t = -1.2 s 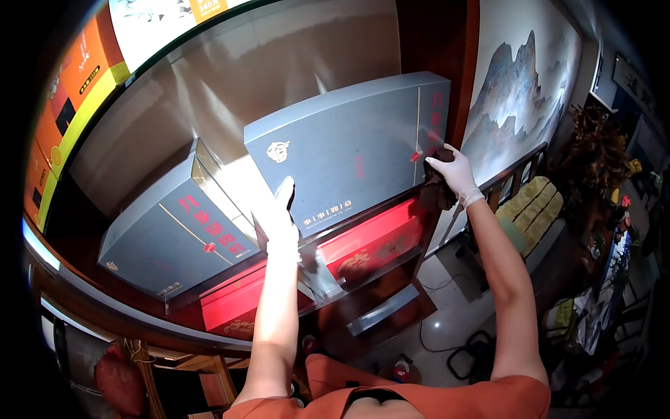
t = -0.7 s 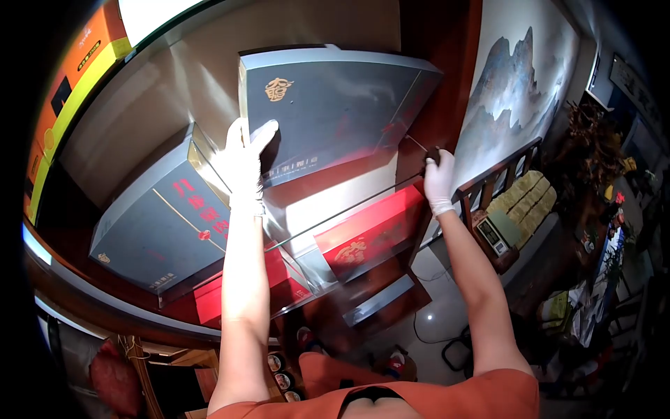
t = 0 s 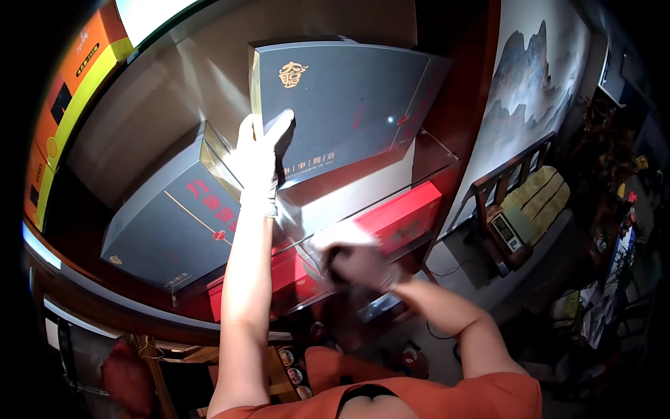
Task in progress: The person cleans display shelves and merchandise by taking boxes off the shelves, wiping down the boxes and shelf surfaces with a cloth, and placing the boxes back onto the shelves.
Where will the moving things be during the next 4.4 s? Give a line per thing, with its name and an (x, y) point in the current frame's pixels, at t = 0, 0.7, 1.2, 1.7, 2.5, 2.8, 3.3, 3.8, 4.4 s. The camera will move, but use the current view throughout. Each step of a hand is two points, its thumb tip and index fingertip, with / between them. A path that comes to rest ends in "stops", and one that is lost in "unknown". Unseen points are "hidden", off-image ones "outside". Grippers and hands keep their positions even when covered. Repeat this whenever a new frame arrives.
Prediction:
large gray-blue gift box: (345, 110) (330, 102) (349, 109) (341, 109) (343, 115) (366, 126) (368, 125) (372, 133) (380, 129)
dark brown cloth: (334, 264) (289, 213) (423, 204) (320, 196) (390, 186) (328, 307) (490, 345) (487, 341) (314, 131)
left hand: (283, 120)/(270, 115) (285, 117)/(270, 114) (288, 125)/(274, 120) (282, 126)/(279, 113) (286, 123)/(276, 123) (299, 147)/(286, 135) (297, 157)/(288, 149) (306, 166)/(286, 158) (278, 94)/(287, 87)
right hand: (338, 248)/(324, 246) (289, 212)/(293, 204) (428, 202)/(423, 195) (308, 202)/(316, 186) (399, 178)/(391, 173) (333, 297)/(318, 296) (496, 341)/(490, 335) (494, 334)/(486, 329) (325, 117)/(302, 95)

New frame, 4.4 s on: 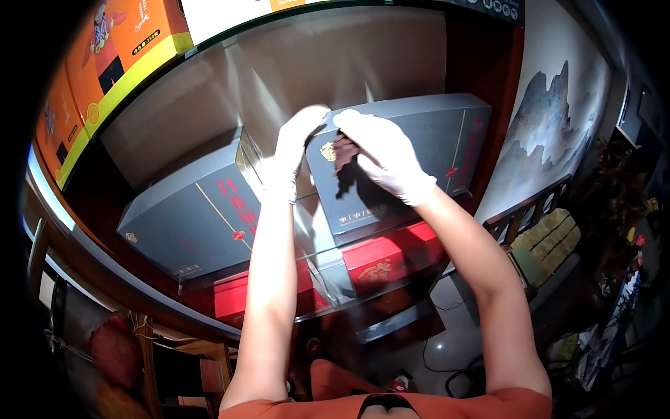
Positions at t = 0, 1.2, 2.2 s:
large gray-blue gift box: (403, 159) (378, 156) (371, 162)
dark brown cloth: (345, 154) (440, 181) (398, 237)
left hand: (315, 114)/(324, 109) (336, 200)/(322, 177) (277, 351)/(275, 343)
right hand: (356, 143)/(339, 121) (445, 173)/(451, 156) (399, 229)/(383, 228)

